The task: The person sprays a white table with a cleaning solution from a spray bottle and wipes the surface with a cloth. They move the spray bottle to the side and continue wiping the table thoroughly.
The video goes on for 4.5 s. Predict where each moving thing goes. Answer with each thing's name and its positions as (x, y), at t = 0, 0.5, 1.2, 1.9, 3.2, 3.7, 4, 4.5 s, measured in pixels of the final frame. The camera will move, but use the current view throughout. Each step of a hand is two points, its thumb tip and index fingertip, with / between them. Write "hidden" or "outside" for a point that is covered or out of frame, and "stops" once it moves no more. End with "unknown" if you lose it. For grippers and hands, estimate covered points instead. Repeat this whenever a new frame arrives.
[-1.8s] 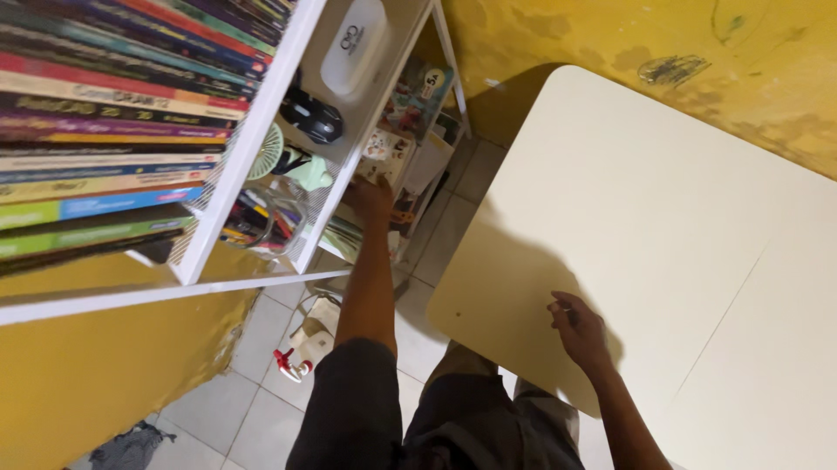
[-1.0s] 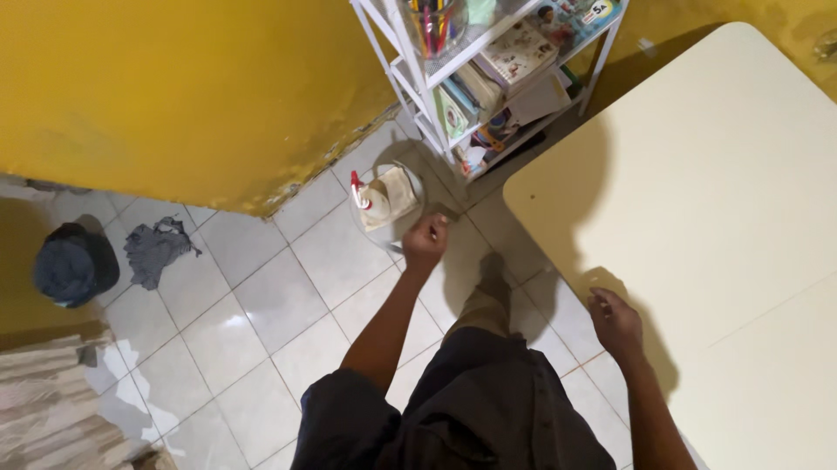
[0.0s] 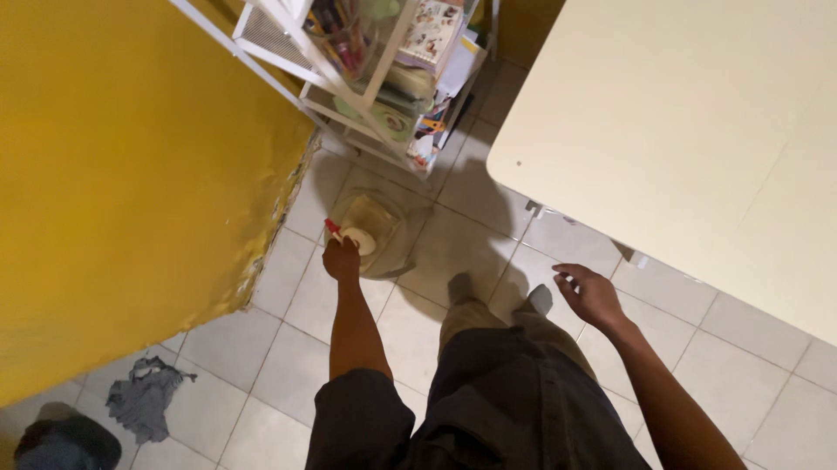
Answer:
white spray bottle with red nozzle: (354, 239) (428, 224) (553, 230) (525, 203) (577, 255) (639, 286) (712, 318) (808, 362)
beige cleaning cloth: (370, 219) (370, 219) (370, 219) (360, 209) (487, 197) (492, 211) (485, 224) (568, 227)
left hand: (349, 232)/(345, 240) (434, 234)/(421, 238) (521, 185)/(523, 158) (369, 225)/(337, 207) (474, 194)/(495, 181) (470, 209)/(482, 193) (464, 225)/(471, 207) (554, 237)/(543, 213)
right hand: (557, 280)/(555, 270) (458, 268)/(468, 216) (544, 242)/(558, 220) (532, 227)/(540, 204) (570, 260)/(589, 238) (639, 269)/(654, 249) (756, 295)/(758, 277) outside

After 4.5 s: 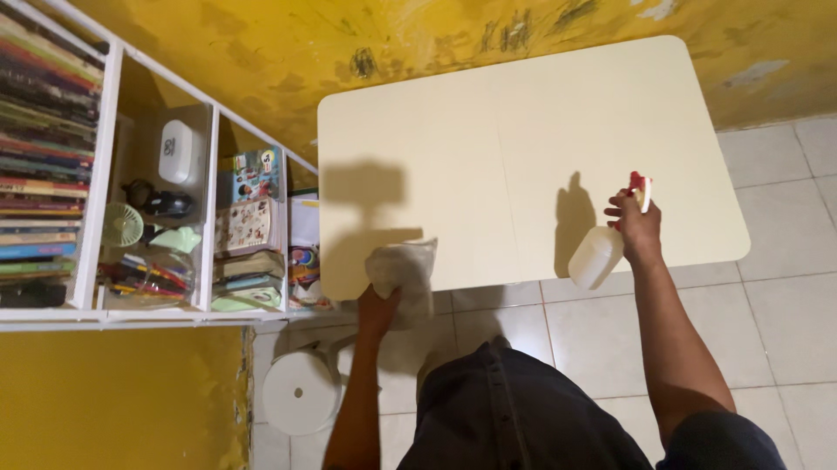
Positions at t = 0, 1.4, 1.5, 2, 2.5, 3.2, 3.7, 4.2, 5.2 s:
white spray bottle with red nozzle: (604, 248) (572, 293) (564, 282) (463, 178) (416, 155) (413, 163) stops
beige cleaning cloth: (403, 277) (406, 210) (404, 209) (371, 224) (361, 226) (464, 223) (684, 109) (576, 98) (549, 102)
left hand: (399, 290)/(386, 279) (398, 212)/(398, 213) (396, 211)/(397, 213) (366, 240)/(361, 226) (344, 257)/(348, 239) (445, 218)/(452, 225) (486, 163)/(475, 150) (485, 150)/(471, 132) (487, 146)/(469, 127)
right hand: (620, 197)/(618, 195) (561, 239)/(563, 241) (553, 222)/(555, 228) (454, 145)/(459, 135) (391, 140)/(411, 118) (507, 208)/(477, 205) (652, 127)/(670, 116) (547, 119)/(562, 96) (552, 132)/(538, 105)

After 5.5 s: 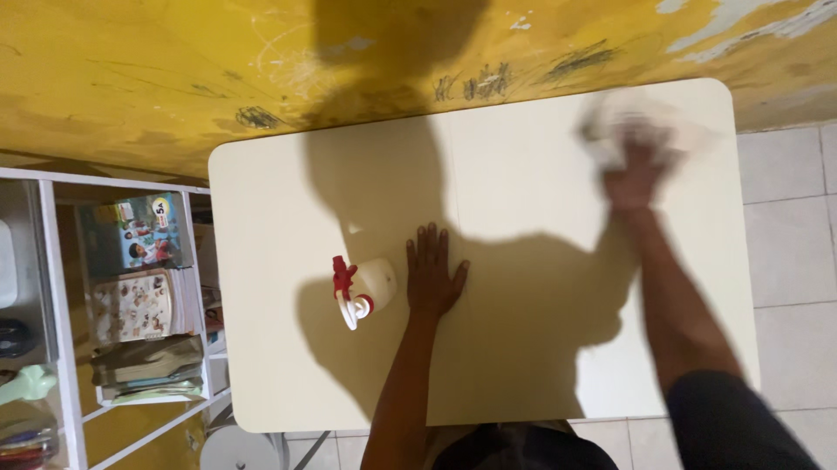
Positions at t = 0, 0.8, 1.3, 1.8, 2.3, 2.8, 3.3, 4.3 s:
beige cleaning cloth: (645, 134) (486, 173) (689, 123) (618, 126) (473, 156) (644, 132) (626, 127) (633, 134)
right hand: (604, 166)/(623, 129) (491, 214)/(471, 191) (645, 160)/(645, 126) (612, 170)/(601, 137) (467, 200)/(454, 167) (599, 160)/(613, 123) (607, 173)/(603, 137) (588, 154)/(607, 121)

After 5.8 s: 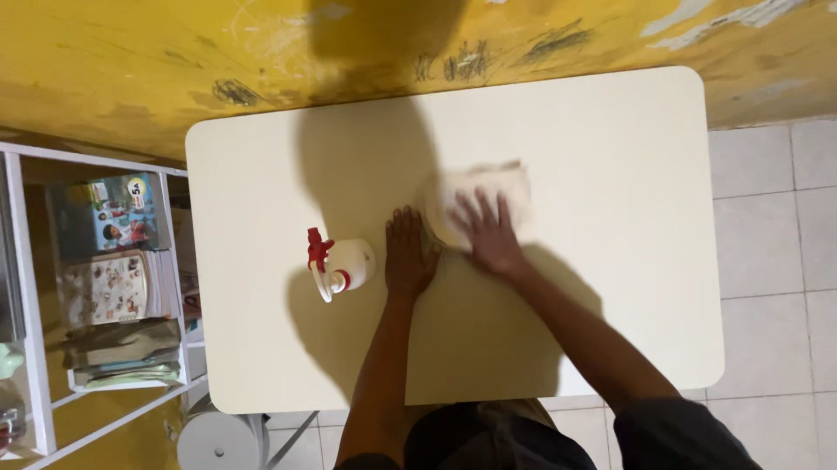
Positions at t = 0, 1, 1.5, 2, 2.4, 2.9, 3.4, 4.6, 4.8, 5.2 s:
beige cleaning cloth: (479, 205) (684, 170) (578, 267) (510, 253) (662, 171) (657, 203) (626, 140) (679, 132) (653, 141) (435, 159)
right hand: (471, 236)/(469, 201) (626, 190)/(656, 157) (555, 290)/(556, 251) (507, 291)/(498, 253) (614, 192)/(640, 162) (610, 226)/(634, 191) (586, 156)/(610, 117) (617, 130)/(651, 99) (603, 120)/(645, 98) (395, 168)/(409, 133)

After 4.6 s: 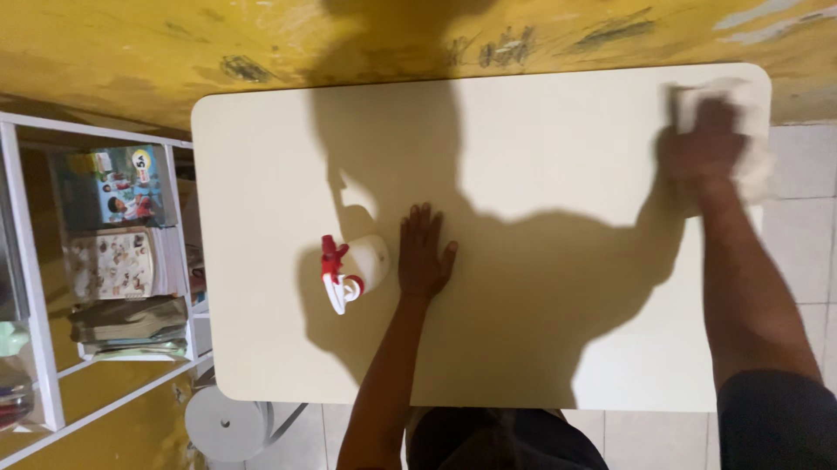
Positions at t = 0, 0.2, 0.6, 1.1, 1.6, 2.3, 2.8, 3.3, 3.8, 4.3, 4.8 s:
beige cleaning cloth: (719, 141) (690, 148) (453, 155) (674, 128) (674, 138) (569, 136) (684, 138) (587, 222) (605, 135) (717, 145) (503, 180)
right hand: (651, 134)/(692, 102) (637, 122)/(686, 100) (410, 162)/(427, 125) (616, 125)/(646, 88) (619, 117)/(658, 92) (517, 148)/(535, 108) (628, 117)/(669, 92) (546, 224)/(569, 189) (547, 126)/(580, 96) (647, 138)/(689, 109) (461, 210)/(464, 170)

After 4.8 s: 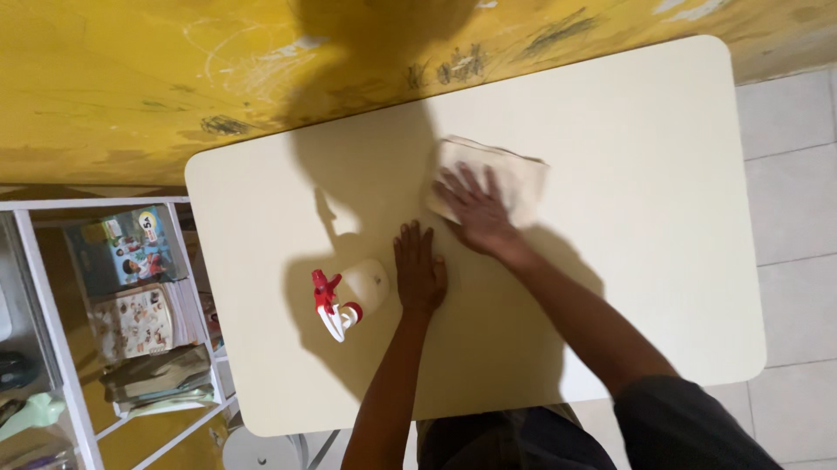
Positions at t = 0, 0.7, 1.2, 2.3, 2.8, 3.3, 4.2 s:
beige cleaning cloth: (488, 184) (500, 216) (697, 135) (603, 237) (506, 161) (684, 193) (536, 231)
right hand: (452, 219)/(449, 180) (461, 249)/(461, 212) (639, 133)/(675, 106) (556, 265)/(572, 225) (472, 191)/(471, 159) (627, 192)/(658, 168) (505, 262)/(511, 227)

